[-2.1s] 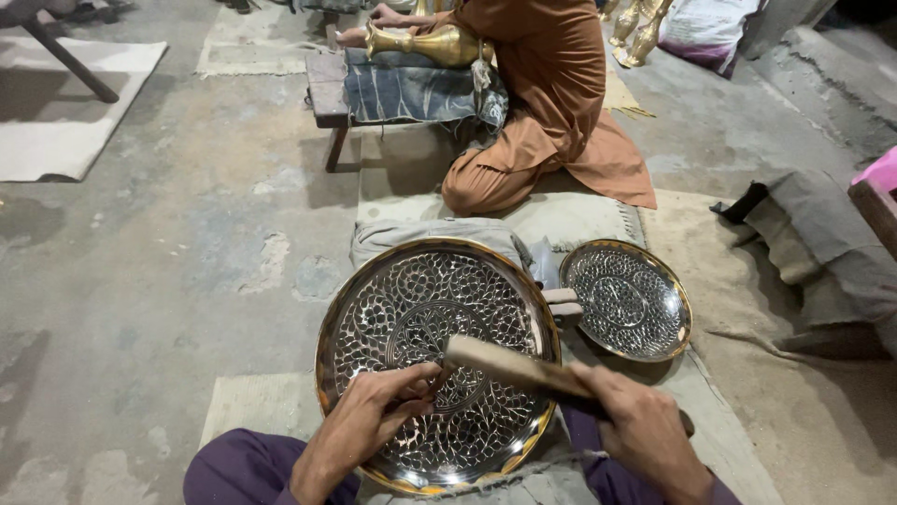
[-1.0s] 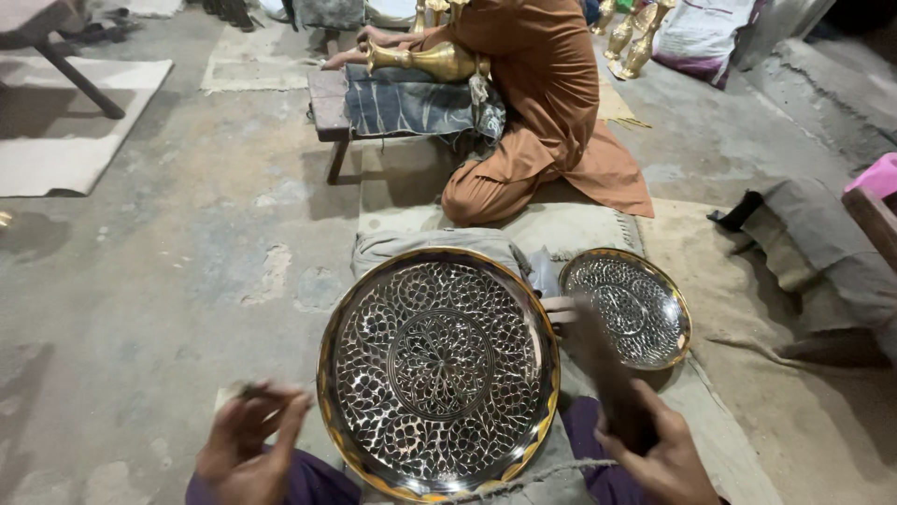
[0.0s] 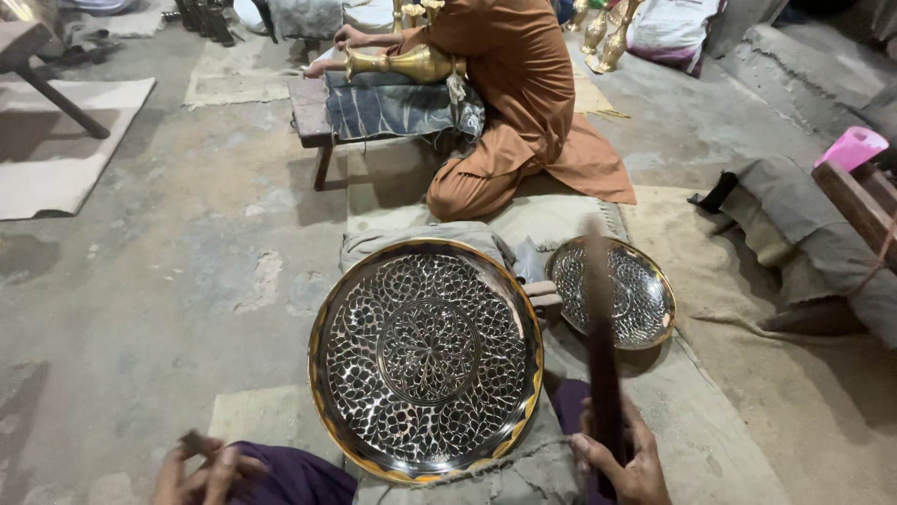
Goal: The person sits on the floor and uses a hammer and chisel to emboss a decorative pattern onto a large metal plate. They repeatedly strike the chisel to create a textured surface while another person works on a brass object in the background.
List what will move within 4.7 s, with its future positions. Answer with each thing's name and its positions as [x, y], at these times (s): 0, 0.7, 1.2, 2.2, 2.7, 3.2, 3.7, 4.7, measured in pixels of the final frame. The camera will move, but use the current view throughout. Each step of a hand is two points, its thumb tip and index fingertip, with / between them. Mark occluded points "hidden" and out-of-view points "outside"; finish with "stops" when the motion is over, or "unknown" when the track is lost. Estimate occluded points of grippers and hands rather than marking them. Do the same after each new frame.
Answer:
wooden mallet stick: [603, 358] [589, 396] [565, 398] [560, 396] [579, 410] [578, 390] [583, 414] [583, 396]
small metal chisel: [200, 447] [445, 388] [451, 405] [456, 413] stops
left hand: [227, 448]/[212, 440] [449, 429]/[448, 373] [451, 443]/[453, 395] [452, 446]/[463, 398] stops
right hand: [585, 440]/[593, 404] [592, 466]/[599, 429] [582, 456]/[582, 394] [595, 440]/[578, 372] [614, 444]/[578, 375] [610, 439]/[598, 370] [620, 444]/[579, 383] [602, 446]/[591, 375]

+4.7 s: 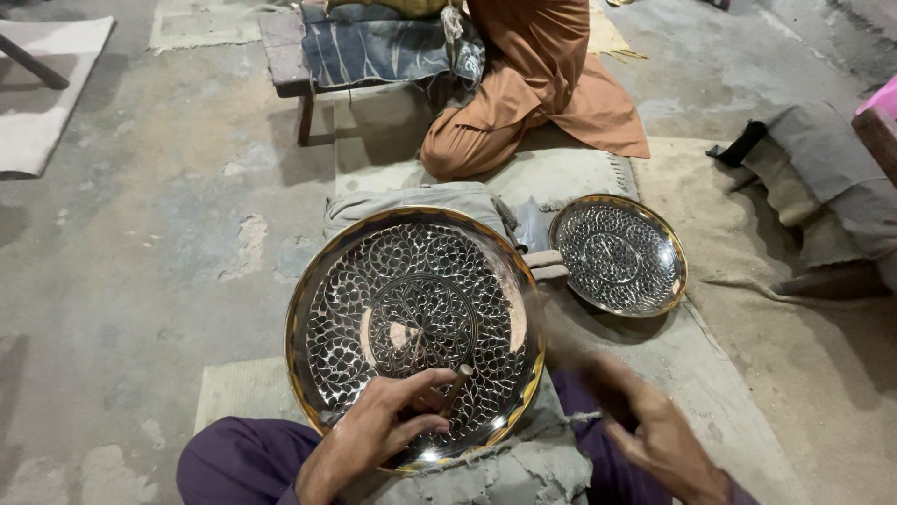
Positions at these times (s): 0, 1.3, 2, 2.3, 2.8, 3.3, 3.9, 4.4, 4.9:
wooden mallet stick: [586, 368] [602, 359] [578, 386] [585, 388] [595, 375] [590, 369] [604, 360] [596, 369] [562, 388]
right hand: [604, 418]/[595, 347] [605, 403]/[606, 342] [614, 406]/[578, 357] [628, 410]/[585, 358] [602, 416]/[594, 351] [621, 412]/[610, 350] [608, 406]/[609, 349] [606, 420]/[599, 361] [601, 434]/[582, 368]

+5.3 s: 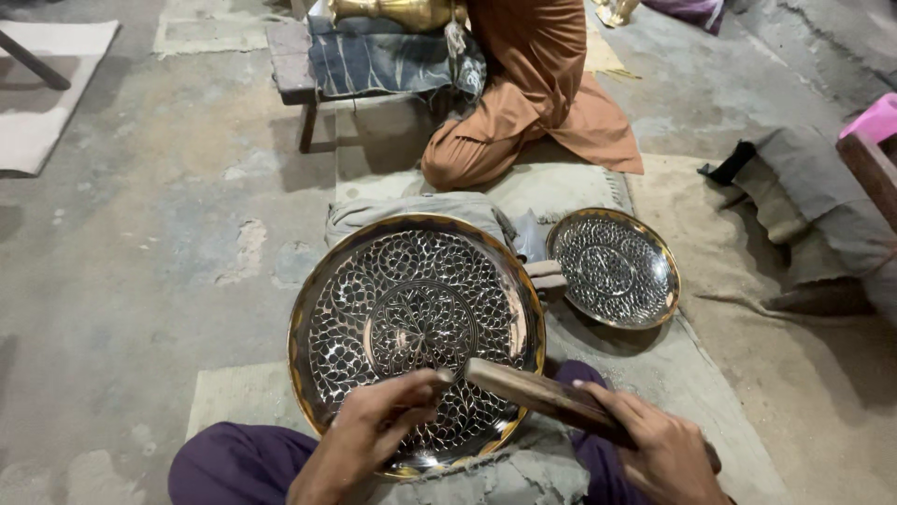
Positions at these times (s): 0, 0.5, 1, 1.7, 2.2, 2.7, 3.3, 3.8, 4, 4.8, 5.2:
wooden mallet stick: [582, 411] hidden hidden [637, 373] [542, 384] [554, 380] [566, 402] [568, 405] [566, 380] [568, 388] [565, 389]
small metal chisel: [436, 386] [289, 352] [285, 367] [437, 394] [442, 399] [445, 399] [445, 399] stops
left hand: [427, 416]/[442, 377] [307, 379]/[278, 333] [306, 398]/[287, 350] [432, 437]/[434, 386] [435, 438]/[443, 387] [436, 440]/[442, 389] [435, 438]/[445, 387] stops
right hand: [608, 442]/[592, 385] [439, 488]/[443, 433] [408, 485]/[412, 445] [548, 431]/[562, 405] [570, 433]/[563, 366] [580, 434]/[560, 362] [591, 433]/[563, 372] [596, 435]/[561, 375] [588, 438]/[581, 370] [591, 442]/[578, 371] [600, 437]/[581, 365]

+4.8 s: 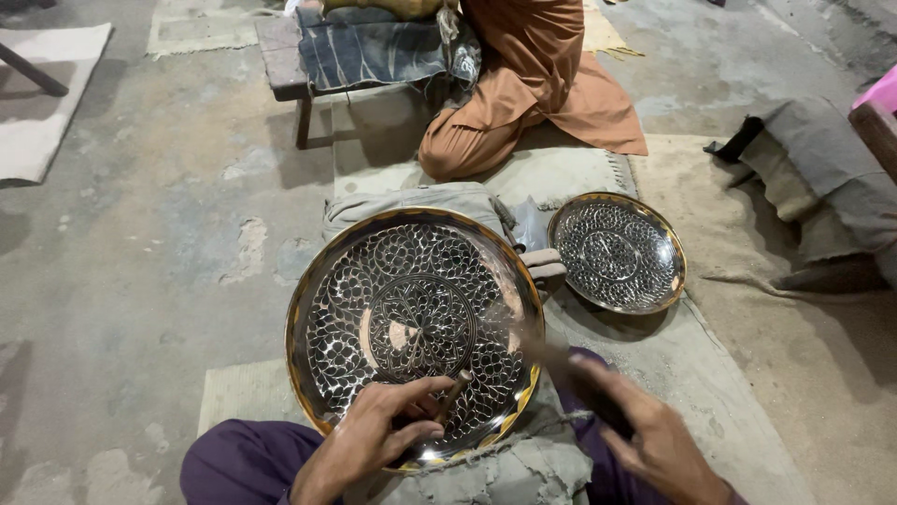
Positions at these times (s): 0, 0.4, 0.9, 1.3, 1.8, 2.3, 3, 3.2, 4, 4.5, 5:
wooden mallet stick: [572, 376] [570, 377] [580, 391] [578, 373] [576, 375] [574, 416] [628, 361] [607, 353] [562, 362] [567, 365] [575, 373]
right hand: [597, 428]/[582, 359] [606, 423]/[585, 352] [609, 423]/[582, 361] [591, 429]/[592, 357] [595, 439]/[588, 372] [608, 452]/[579, 389] [618, 431]/[627, 405] [608, 414]/[619, 366] [601, 410]/[580, 335] [603, 407]/[583, 341] [603, 412]/[584, 344]

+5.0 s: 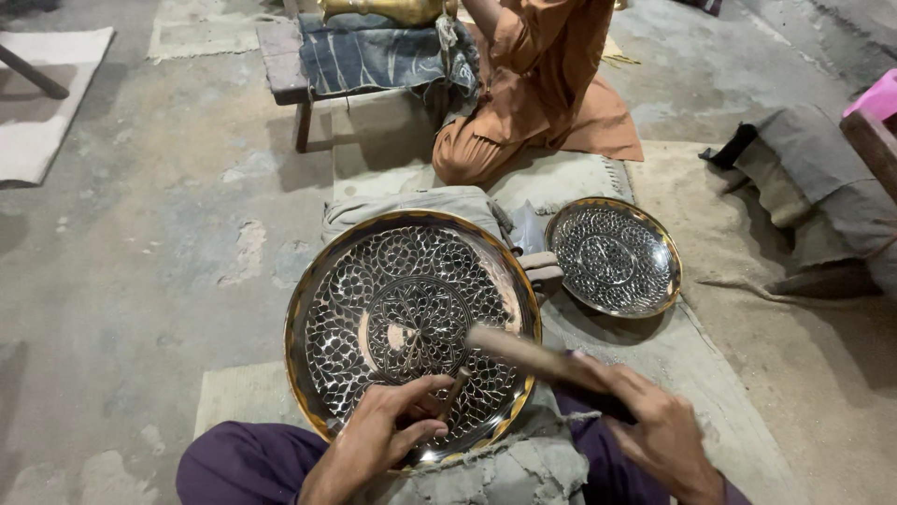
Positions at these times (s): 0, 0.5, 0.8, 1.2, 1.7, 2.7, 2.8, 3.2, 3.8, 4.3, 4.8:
wooden mallet stick: [572, 376] [572, 391] [575, 387] [580, 365] [576, 366] [577, 392] [585, 364] [574, 400] [567, 389] [576, 400] [568, 403]
right hand: [600, 415]/[580, 347] [602, 426]/[568, 364] [600, 423]/[578, 356] [595, 419]/[592, 354] [595, 411]/[589, 351] [600, 425]/[581, 367] [596, 422]/[599, 357] [609, 431]/[576, 371] [601, 429]/[584, 368] [597, 420]/[581, 374] [591, 442]/[583, 380]

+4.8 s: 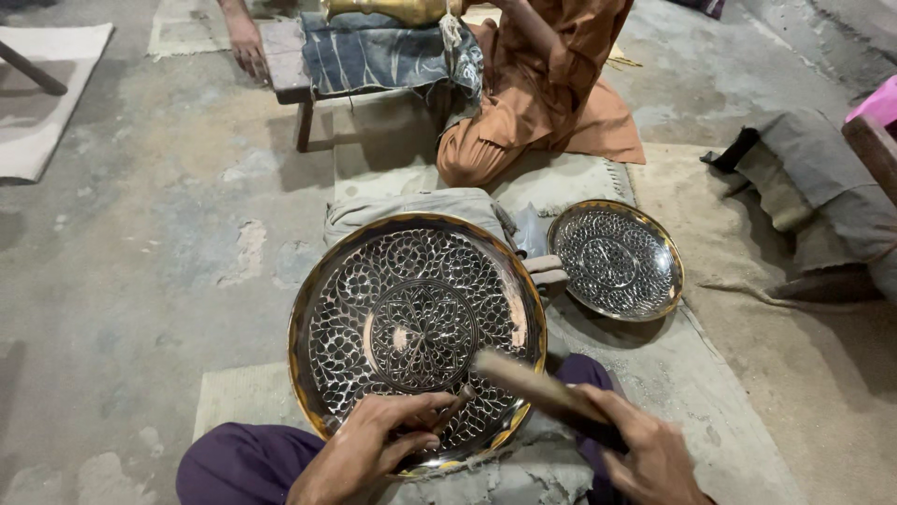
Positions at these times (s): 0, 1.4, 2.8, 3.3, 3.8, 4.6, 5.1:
wooden mallet stick: [569, 407] [578, 409] [580, 374] [564, 375] [573, 387] [576, 391] [576, 399]
right hand: [592, 446]/[585, 383] [604, 440]/[577, 371] [600, 426]/[597, 358] [598, 422]/[581, 351] [606, 420]/[570, 352] [597, 415]/[580, 367] [605, 431]/[575, 368]

